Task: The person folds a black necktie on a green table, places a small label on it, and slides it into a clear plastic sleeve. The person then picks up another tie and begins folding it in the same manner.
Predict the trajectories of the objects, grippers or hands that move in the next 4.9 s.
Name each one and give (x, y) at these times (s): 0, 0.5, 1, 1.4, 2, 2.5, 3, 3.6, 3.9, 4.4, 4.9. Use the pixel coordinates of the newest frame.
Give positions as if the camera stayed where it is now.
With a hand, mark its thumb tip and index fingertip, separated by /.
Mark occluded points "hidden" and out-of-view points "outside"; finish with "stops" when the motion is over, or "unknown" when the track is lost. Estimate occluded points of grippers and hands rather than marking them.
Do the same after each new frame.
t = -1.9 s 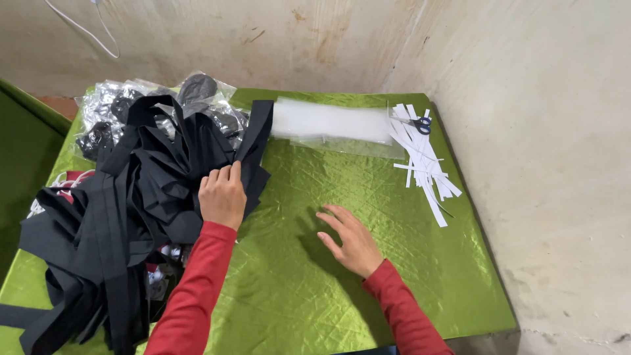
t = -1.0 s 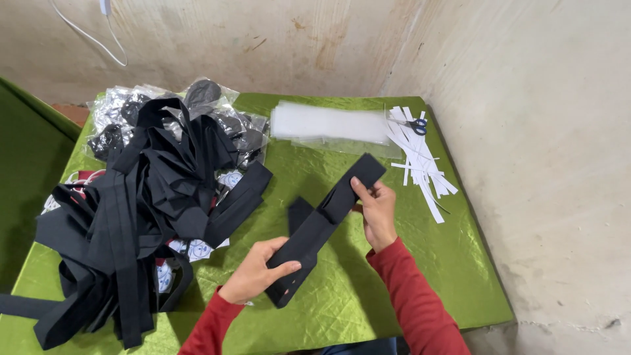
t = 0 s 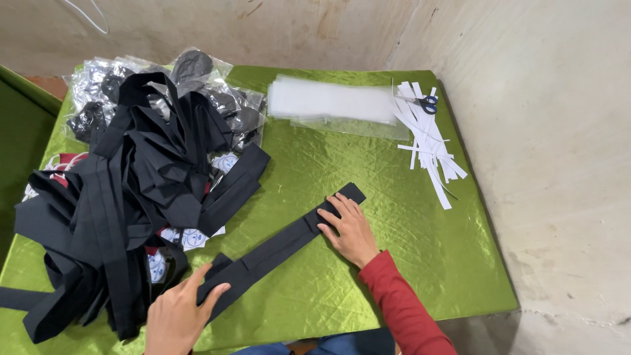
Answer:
black necktie: (276, 250) (263, 248) (239, 259) (243, 254) (283, 221) (257, 228) (248, 240) (250, 242) (248, 241) (247, 242) (230, 257)
left hand: (226, 288)/(209, 264) (184, 293)/(177, 283) (90, 317)/(82, 318) (183, 271)/(182, 254) (261, 215)/(277, 189) (221, 222)/(225, 202) (214, 255)/(231, 222) (215, 264)/(235, 233) (212, 254)/(231, 231) (213, 249)/(209, 227) (285, 269)/(273, 248)
right hand: (319, 226)/(319, 212) (370, 189)/(362, 191) (374, 192)/(368, 189) (352, 220)/(349, 208) (375, 210)/(371, 205) (390, 187)/(389, 183) (391, 183)/(401, 173) (365, 218)/(372, 191) (340, 220)/(352, 188) (324, 234)/(327, 209) (345, 222)/(330, 212)

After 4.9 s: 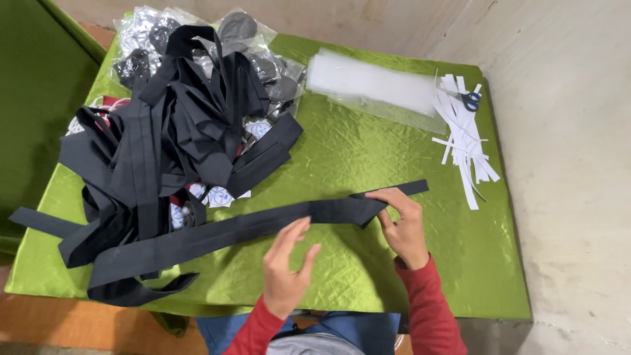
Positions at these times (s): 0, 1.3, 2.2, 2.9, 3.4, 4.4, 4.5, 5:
black necktie: (261, 224) (252, 213) (340, 230) (310, 224) (290, 235) (277, 234) (277, 235) (285, 229)
left hand: (317, 244)/(308, 221) (136, 218)/(126, 208) (257, 273)/(256, 261) (175, 265)/(173, 264) (153, 269)/(122, 259) (139, 272)/(99, 269) (135, 272)/(98, 271) (139, 269)/(131, 274)
right hand: (379, 209)/(367, 196) (376, 219)/(369, 202) (417, 188)/(425, 183) (410, 195)/(436, 184) (409, 196)/(443, 179) (404, 194)/(426, 169) (405, 194)/(427, 169) (422, 183)/(426, 176)

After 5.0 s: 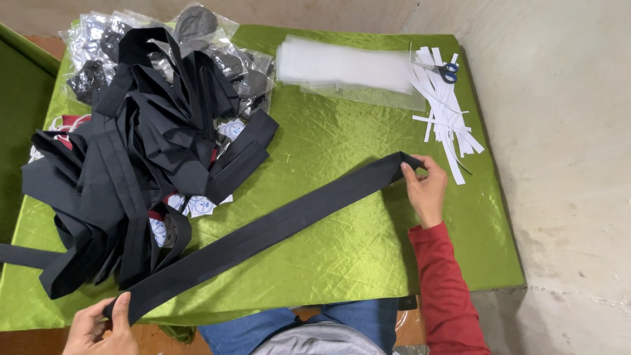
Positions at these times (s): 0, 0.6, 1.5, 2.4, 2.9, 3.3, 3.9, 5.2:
black necktie: (268, 230) (271, 232) (269, 232) (270, 243) (260, 256) (286, 240) (318, 225) (267, 249)
left hand: (123, 290)/(116, 297) (146, 298)/(135, 301) (222, 272)/(207, 239) unknown
right hand: (403, 165)/(407, 157) (409, 155)/(409, 153) (219, 325)/(218, 303) (295, 220)/(282, 230) (267, 300)/(267, 291) (247, 340)/(243, 322) (386, 158)/(372, 170) (378, 171)/(392, 156)

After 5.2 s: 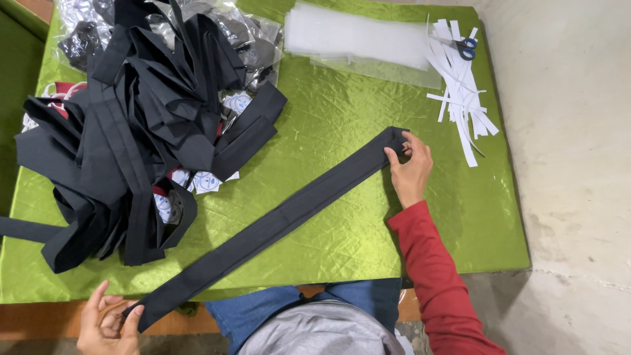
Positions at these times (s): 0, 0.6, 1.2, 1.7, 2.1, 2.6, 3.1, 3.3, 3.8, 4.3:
black necktie: (271, 227) (269, 227) (268, 219) (271, 216) (268, 217) (261, 221) (281, 230) (312, 201) (329, 180) (336, 174)
left hand: (139, 305)/(104, 283) (136, 307)/(102, 282) (109, 295)/(77, 275) (113, 283)/(93, 264) (138, 295)/(102, 286) (127, 321)/(100, 297) (202, 245)/(189, 227) (285, 251)/(274, 218) (290, 233)/(286, 217) (294, 233)/(299, 220)
right hand: (387, 149)/(402, 133) (389, 148)/(406, 133) (403, 149)/(420, 137) (410, 144)/(415, 141) (364, 170)/(372, 153) (242, 275)/(243, 241) (269, 253)/(252, 246) (313, 203)/(301, 193) (347, 158)/(345, 150) (361, 148)/(371, 137)

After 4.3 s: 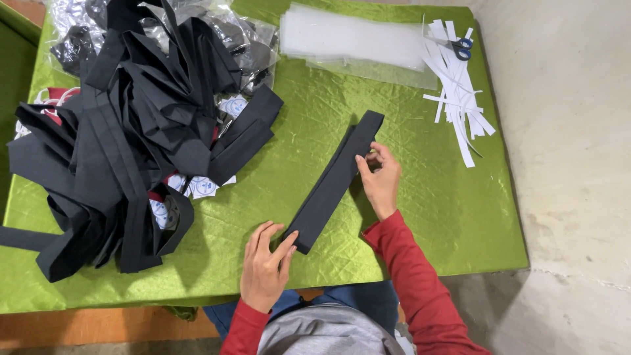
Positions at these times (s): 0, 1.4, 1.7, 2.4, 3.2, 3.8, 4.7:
black necktie: (333, 184) (265, 264) (241, 253) (233, 247) (220, 250) (242, 233) (244, 235)
left hand: (290, 246)/(295, 233) (101, 345)/(112, 304) (61, 324)/(81, 298) (108, 341)/(104, 324) outside/(41, 342) (104, 307)/(80, 295) (118, 319)/(92, 304)
right hand: (358, 157)/(368, 146) (312, 203)/(315, 189) (346, 152)/(359, 141) (358, 147)/(360, 142) (355, 143)/(365, 139) (381, 146)/(393, 146) (378, 144)/(390, 140)

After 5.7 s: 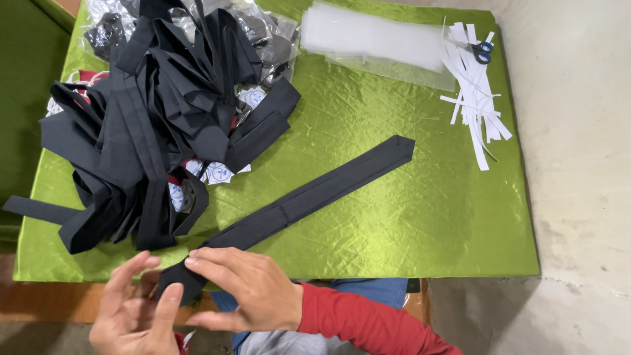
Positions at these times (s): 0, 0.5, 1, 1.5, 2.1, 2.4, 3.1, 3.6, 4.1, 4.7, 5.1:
black necktie: (276, 217) (322, 197) (315, 196) (311, 198) (311, 200) (313, 198) (365, 176) (365, 174) (314, 204) (268, 213) (287, 208)
left hand: (174, 287)/(146, 259) (264, 250)/(263, 229) (256, 252)/(227, 228) (217, 261)/(212, 242) (227, 251)/(209, 236) (244, 245)/(204, 223) (339, 231)/(344, 200) (341, 229)/(342, 203) (228, 278)/(246, 220) (180, 258)/(158, 245) (203, 248)/(186, 234)
right hand: (193, 318)/(193, 262) (310, 200)/(307, 195) (281, 222)/(281, 200) (266, 225)/(269, 203) (259, 254)/(262, 238) (247, 261)/(258, 233) (384, 170)/(396, 158) (394, 163)/(414, 147) (272, 250)/(278, 235) (362, 169)/(371, 155) (387, 152)/(395, 138)

